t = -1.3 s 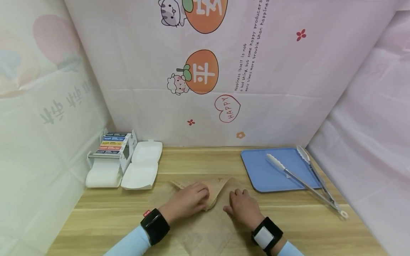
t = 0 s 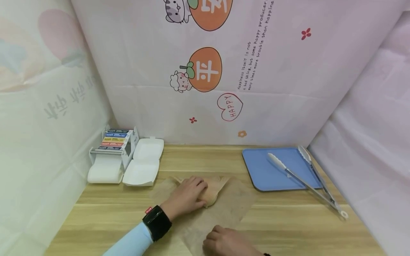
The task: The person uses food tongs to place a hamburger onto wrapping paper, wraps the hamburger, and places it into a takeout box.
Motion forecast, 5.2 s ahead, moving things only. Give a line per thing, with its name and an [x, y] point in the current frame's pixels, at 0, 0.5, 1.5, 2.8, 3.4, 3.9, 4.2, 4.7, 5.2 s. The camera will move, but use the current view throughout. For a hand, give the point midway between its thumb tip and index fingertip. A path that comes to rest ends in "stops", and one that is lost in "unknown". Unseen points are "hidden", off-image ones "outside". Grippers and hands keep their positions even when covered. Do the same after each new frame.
hamburger in brown wrapping paper: [208, 205] [208, 205] [207, 205] [204, 196] [203, 193] [202, 193] [201, 193] [203, 194] [207, 195]
left hand: [211, 196] [211, 196] [211, 196] [211, 196] [210, 184] [204, 186] [200, 173] [203, 187] [207, 187]
right hand: [209, 255] outside outside [214, 199] [214, 180] stops

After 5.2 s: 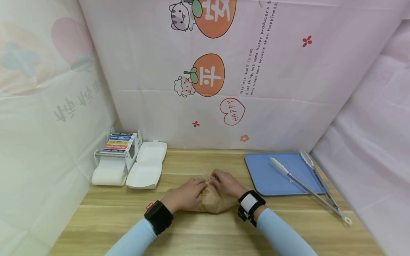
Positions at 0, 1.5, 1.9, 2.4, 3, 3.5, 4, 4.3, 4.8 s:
left hand: [209, 190] [212, 196] [211, 197] [209, 199] [206, 198] [205, 199] [205, 199] [205, 200] [209, 196]
right hand: [215, 181] [223, 180] [214, 196] [217, 197] [220, 199] stops

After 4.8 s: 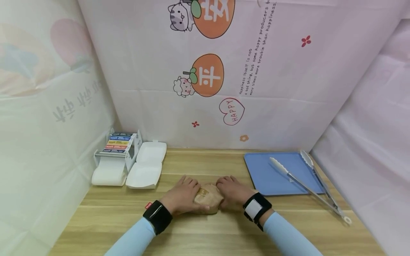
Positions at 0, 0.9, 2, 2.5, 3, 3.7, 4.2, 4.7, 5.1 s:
hamburger in brown wrapping paper: [208, 198] [214, 198] [218, 199] [215, 199] [208, 202] [202, 201] stops
right hand: [221, 198] [238, 191] [247, 185] [235, 182] [215, 190] [209, 192] [210, 191] [213, 189] [213, 192]

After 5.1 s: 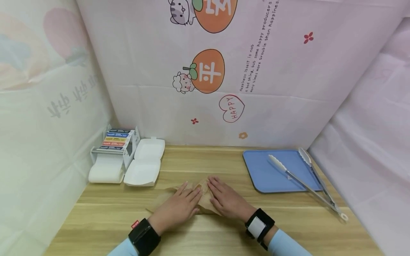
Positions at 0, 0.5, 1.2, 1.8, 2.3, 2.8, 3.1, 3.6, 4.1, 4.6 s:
hamburger in brown wrapping paper: [204, 199] [203, 199] [202, 199] [202, 198] [203, 206] [205, 209] [205, 209] [205, 209] [205, 209] [207, 205]
left hand: [204, 200] [205, 203] [204, 198] [203, 202] [207, 202] [199, 221] [195, 239] [190, 239] outside [209, 235]

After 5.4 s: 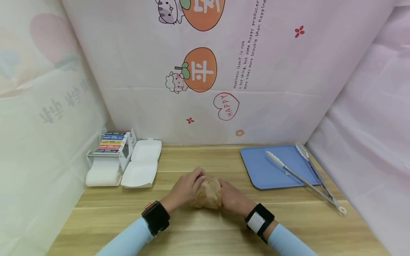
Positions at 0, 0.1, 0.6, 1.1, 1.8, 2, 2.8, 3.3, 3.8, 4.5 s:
hamburger in brown wrapping paper: [208, 193] [208, 193] [206, 194] [206, 193] [205, 197] [205, 200] [203, 206] [202, 207] [204, 204] [203, 204]
left hand: [210, 179] [210, 178] [210, 179] [209, 181] [204, 190] [202, 190] [205, 192] stops
right hand: [217, 193] [214, 194] [220, 191] [220, 192] [218, 186] [219, 189] [215, 195] [212, 197] [210, 217] [199, 222]

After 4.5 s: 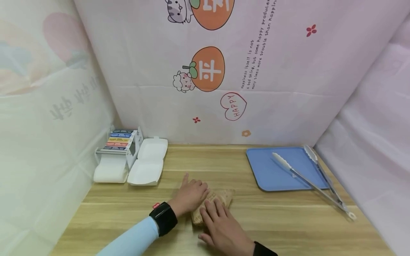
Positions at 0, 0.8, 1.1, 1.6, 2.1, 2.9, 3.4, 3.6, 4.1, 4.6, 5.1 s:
left hand: [211, 190] [216, 191] [213, 190] [213, 195] [195, 191] [118, 160] [105, 165] [104, 165] [102, 167] [103, 170] [103, 172]

